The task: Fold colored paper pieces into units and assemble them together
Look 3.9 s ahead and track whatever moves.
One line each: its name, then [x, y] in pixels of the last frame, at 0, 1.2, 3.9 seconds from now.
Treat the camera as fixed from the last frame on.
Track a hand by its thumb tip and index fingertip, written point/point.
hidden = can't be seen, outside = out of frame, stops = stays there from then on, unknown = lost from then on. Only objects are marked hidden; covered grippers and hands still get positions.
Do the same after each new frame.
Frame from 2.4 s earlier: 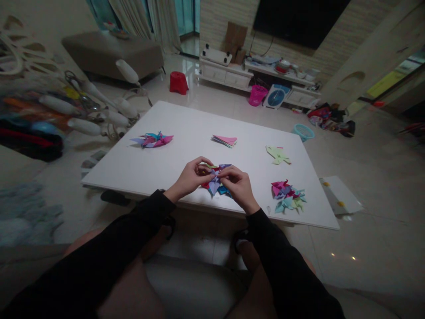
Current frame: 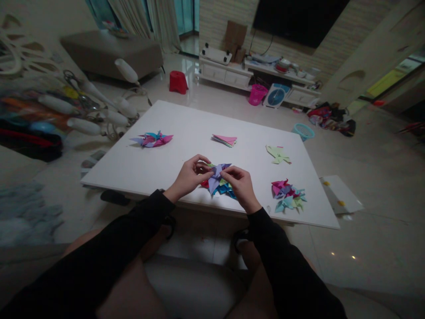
lavender paper crane: [214, 179] [216, 179] [271, 197]
right hand: [220, 173]/[221, 176] [220, 177]/[221, 178] [275, 190]/[273, 189]

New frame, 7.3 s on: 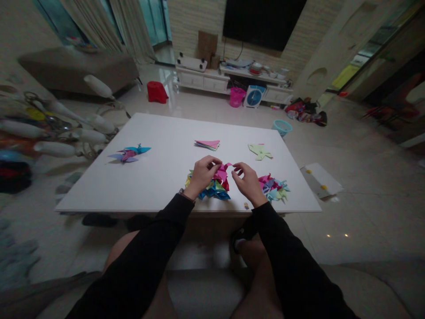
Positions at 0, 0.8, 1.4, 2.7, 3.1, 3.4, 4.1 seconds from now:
magenta paper crane: [222, 173] [223, 177] [236, 165] [289, 193] stops
left hand: [220, 165]/[221, 166] [221, 171]/[219, 165] [206, 162]/[203, 155] [201, 159]/[199, 153] [200, 161]/[200, 156] [218, 169]/[222, 167] [199, 157]/[213, 150]
right hand: [233, 172]/[231, 169] [226, 174]/[227, 177] [241, 166]/[241, 169] [292, 197]/[294, 196] [284, 176]/[285, 171] [221, 164]/[222, 149] [203, 152]/[203, 138]

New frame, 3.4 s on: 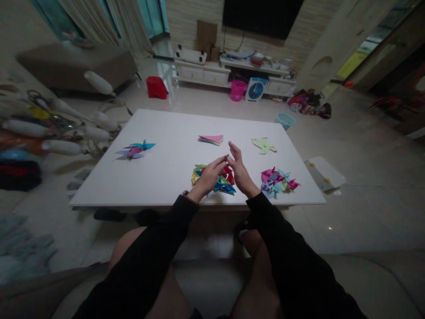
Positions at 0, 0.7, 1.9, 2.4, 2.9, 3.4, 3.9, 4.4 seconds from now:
blue paper crane: [143, 146] [143, 146] [143, 146] [143, 146] [166, 153] [199, 163] [212, 170] [212, 173]
left hand: [226, 162]/[229, 160] [208, 150]/[221, 144] [202, 152]/[217, 145] [166, 147]/[162, 148] unknown
right hand: [229, 157]/[229, 142] [212, 146]/[210, 132] [210, 151]/[201, 137] [186, 171]/[187, 145] [175, 177]/[172, 153] [223, 149]/[222, 143] [220, 152]/[220, 149] [220, 165]/[217, 153]

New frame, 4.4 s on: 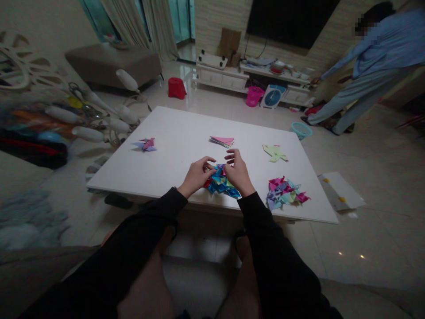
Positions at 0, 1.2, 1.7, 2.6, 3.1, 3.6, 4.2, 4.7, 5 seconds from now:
blue paper crane: [218, 174] [219, 170] [219, 170] [235, 169] [252, 179] [266, 187] stops
dusty pink paper crane: [149, 143] [149, 143] [149, 143] [149, 143] [149, 143] [149, 143] [149, 143] [147, 142] [158, 141]
left hand: [216, 171]/[217, 164] [216, 168]/[217, 164] [217, 168]/[219, 167] [214, 167]/[216, 163] [213, 169]/[216, 165] [206, 169]/[208, 165] [147, 158]/[145, 155] [151, 144]/[146, 148] [165, 144]/[164, 145]
right hand: [228, 166]/[225, 154] [224, 169]/[222, 160] [223, 170]/[220, 162] [241, 171]/[238, 165] unknown

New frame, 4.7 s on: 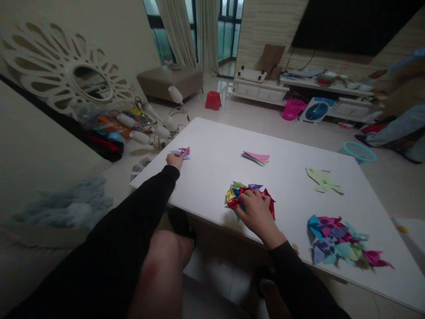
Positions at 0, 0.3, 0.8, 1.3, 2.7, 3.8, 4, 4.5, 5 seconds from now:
dusty pink paper crane: [185, 152] [195, 153] [255, 202] [248, 195] [255, 190] stops
left hand: [187, 154]/[183, 157] [201, 157]/[200, 158] [247, 214]/[246, 214] [236, 188]/[238, 191] [254, 194]/[251, 198] [253, 192]/[251, 194] [254, 192]/[252, 193] [254, 194]/[251, 194] [251, 190]/[252, 191]
right hand: [239, 204]/[239, 204] [239, 200]/[239, 201] [271, 198]/[264, 198] [253, 205]/[253, 197] [260, 195]/[258, 197] [258, 194]/[258, 197] [259, 194]/[259, 197] [257, 194]/[258, 197] [260, 192]/[259, 195]

